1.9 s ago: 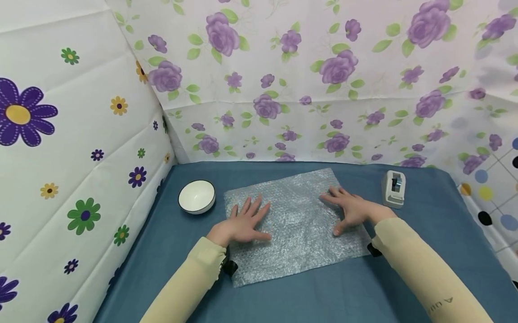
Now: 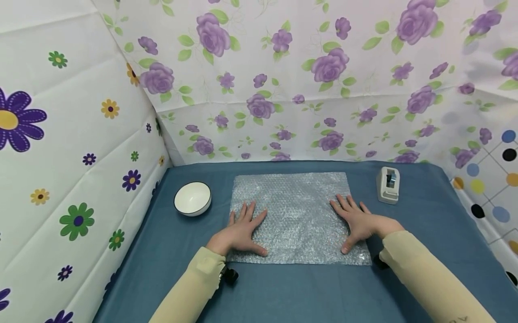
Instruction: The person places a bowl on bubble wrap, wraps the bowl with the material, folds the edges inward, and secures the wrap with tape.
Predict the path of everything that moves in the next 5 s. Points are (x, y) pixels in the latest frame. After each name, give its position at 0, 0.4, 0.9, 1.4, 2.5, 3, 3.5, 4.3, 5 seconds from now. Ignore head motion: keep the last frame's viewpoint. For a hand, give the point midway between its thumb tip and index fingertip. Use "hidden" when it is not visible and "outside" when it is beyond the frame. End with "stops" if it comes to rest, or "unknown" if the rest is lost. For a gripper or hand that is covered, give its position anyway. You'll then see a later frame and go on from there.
left hand: (264, 228) (263, 229) (262, 230) (262, 229) (260, 223) (255, 216) (215, 185) (175, 195) (178, 202)

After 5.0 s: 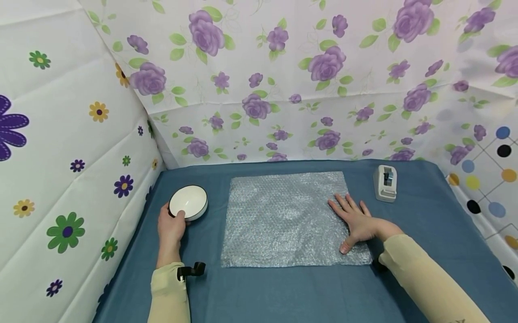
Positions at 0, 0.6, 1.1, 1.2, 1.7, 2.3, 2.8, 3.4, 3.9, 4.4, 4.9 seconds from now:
white bowl with dark rim: (188, 202) (188, 202) (189, 202) (190, 201) (194, 199) (200, 196) (206, 195) (249, 197) (285, 203) (294, 205) (294, 203)
left hand: (173, 206) (173, 207) (173, 206) (173, 206) (178, 202) (183, 199) (189, 196) (232, 194) (267, 198) (276, 199) (276, 197)

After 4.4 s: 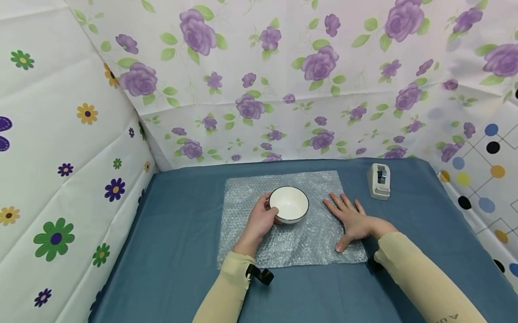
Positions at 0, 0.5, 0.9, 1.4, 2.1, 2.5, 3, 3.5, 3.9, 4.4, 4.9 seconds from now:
left hand: (271, 200) (271, 198) (273, 197) (273, 199) (274, 198) (258, 196) (259, 213) (258, 218) stops
right hand: (323, 220) (323, 220) (323, 220) (323, 221) (323, 220) (324, 220) (323, 220) (323, 219) (325, 221) (331, 222) (336, 223)

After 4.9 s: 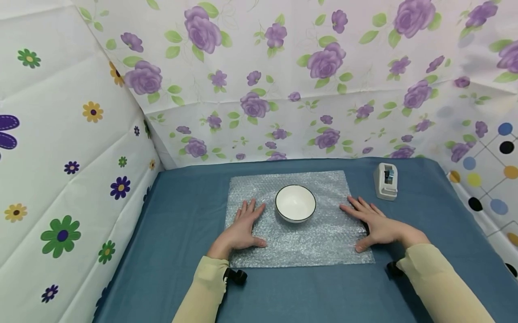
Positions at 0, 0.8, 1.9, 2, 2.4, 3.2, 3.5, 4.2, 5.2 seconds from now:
bubble wrap sheet: (294, 218) (294, 218) (294, 219) (294, 219) (293, 219) (289, 219) (288, 218) (283, 218) (281, 217)
right hand: (342, 223) (357, 228) (350, 230) (350, 228) (348, 221) (335, 211) (332, 205) (316, 194) (304, 186)

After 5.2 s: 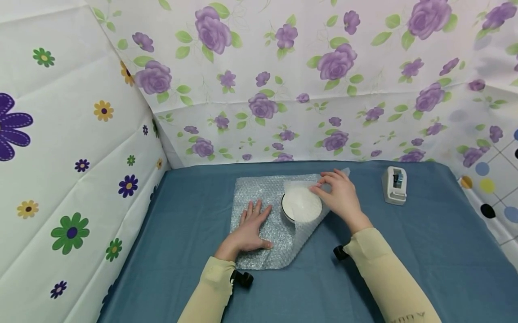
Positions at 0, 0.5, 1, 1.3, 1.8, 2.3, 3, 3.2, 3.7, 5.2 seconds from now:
right hand: (310, 189) (309, 189) (309, 194) (309, 197) (308, 198) (307, 183) (311, 178) (317, 171) (335, 166) (344, 169)

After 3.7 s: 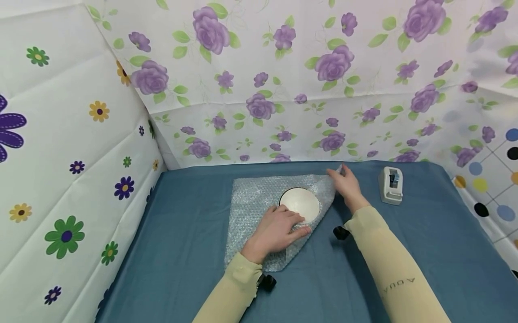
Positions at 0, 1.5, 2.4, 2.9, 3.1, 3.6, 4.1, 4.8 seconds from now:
left hand: (303, 224) (303, 224) (303, 223) (302, 223) (303, 223) (300, 224) (296, 223) (281, 212)
right hand: (332, 167) (341, 170) (336, 166) (320, 180) (316, 185) (310, 191) (308, 195) (302, 202)

